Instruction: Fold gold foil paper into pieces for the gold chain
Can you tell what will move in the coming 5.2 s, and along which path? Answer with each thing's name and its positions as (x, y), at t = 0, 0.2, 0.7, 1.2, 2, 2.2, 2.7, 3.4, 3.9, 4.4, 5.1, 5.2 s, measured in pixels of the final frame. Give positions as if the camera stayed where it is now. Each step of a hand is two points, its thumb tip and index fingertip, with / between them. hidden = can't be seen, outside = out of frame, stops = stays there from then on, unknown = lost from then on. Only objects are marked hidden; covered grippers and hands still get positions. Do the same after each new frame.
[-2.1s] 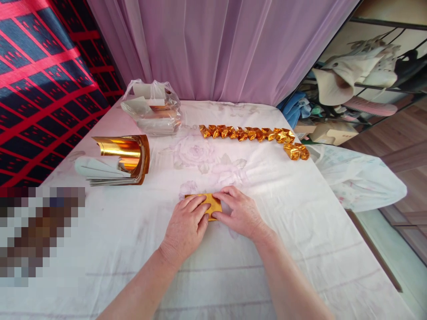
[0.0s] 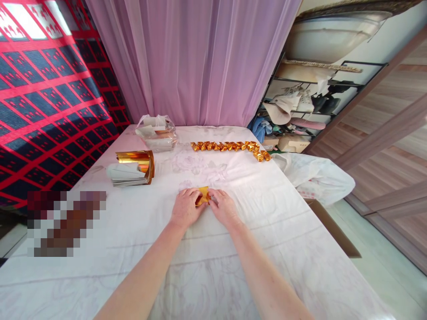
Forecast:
left hand: (205, 203)/(202, 198) (205, 202)/(202, 199) (198, 203)/(203, 198) (191, 203)/(201, 199) (184, 206)/(190, 203) (184, 207)/(187, 207) (187, 206)/(188, 206) (186, 206)/(187, 207) (200, 203)/(191, 207) (195, 204)/(190, 207) (186, 207)/(188, 205) (186, 207)/(187, 205)
right hand: (212, 201)/(205, 191) (212, 201)/(205, 192) (211, 201)/(204, 192) (211, 201)/(204, 193) (212, 202)/(206, 197) (210, 202)/(203, 205) (195, 204)/(196, 205) (213, 203)/(212, 204) stops

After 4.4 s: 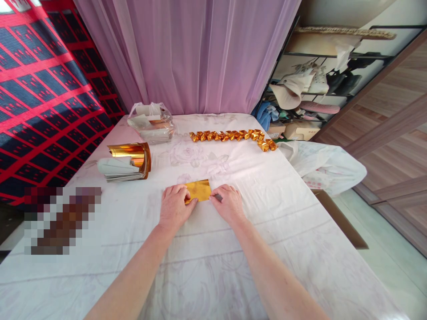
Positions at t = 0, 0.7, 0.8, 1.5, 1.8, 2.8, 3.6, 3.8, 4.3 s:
left hand: (194, 198)/(188, 201) (184, 201)/(186, 199) (185, 201)/(186, 199) (188, 201)/(189, 202) (188, 201)/(190, 200) (189, 200)/(191, 200) (186, 197)/(186, 200) (184, 196)/(185, 198) (201, 210)/(208, 204)

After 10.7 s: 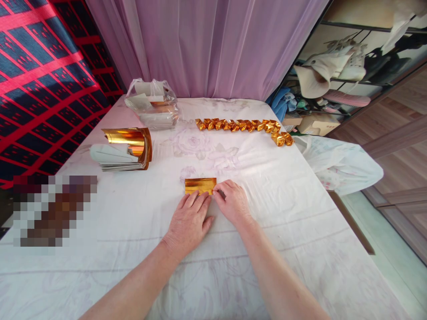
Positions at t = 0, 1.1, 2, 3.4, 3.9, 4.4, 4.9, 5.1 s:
right hand: (216, 191)/(214, 193) (218, 196)/(208, 195) (226, 198)/(215, 196) (217, 185)/(214, 184) stops

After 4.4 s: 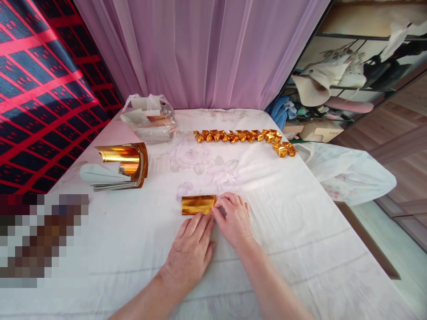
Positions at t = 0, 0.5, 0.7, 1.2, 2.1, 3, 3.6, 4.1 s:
left hand: (214, 240)/(215, 219) (212, 241)/(215, 219) (213, 241)/(214, 219) (209, 242)/(209, 219) (204, 241)/(202, 221) (192, 242)/(189, 221) (187, 238)/(186, 221) (192, 234)/(191, 215)

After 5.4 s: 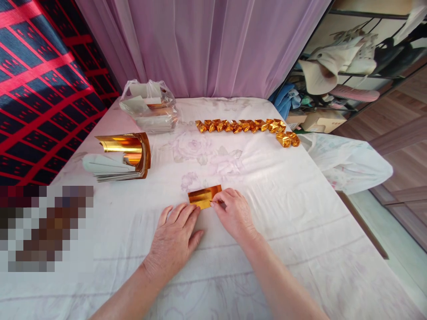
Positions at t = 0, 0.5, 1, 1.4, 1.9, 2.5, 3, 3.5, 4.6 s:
gold foil paper sheet: (205, 197) (205, 197) (205, 197) (204, 198) (207, 199) (207, 201) (209, 195) (211, 203) (211, 206)
left hand: (200, 226)/(201, 211) (206, 228)/(204, 208) (198, 226)/(199, 211) (191, 221)/(193, 211) (189, 217)/(188, 203) (189, 216)/(191, 207) (187, 216)/(187, 201) (185, 219)/(186, 199) (196, 226)/(198, 209)
right hand: (215, 202)/(214, 203) (224, 200)/(222, 201) (225, 199)/(221, 199) (225, 200)/(221, 199) (231, 204)/(228, 196) (226, 200)/(225, 201) (228, 198)/(225, 198) (226, 196)/(228, 199) (224, 198)/(223, 200)

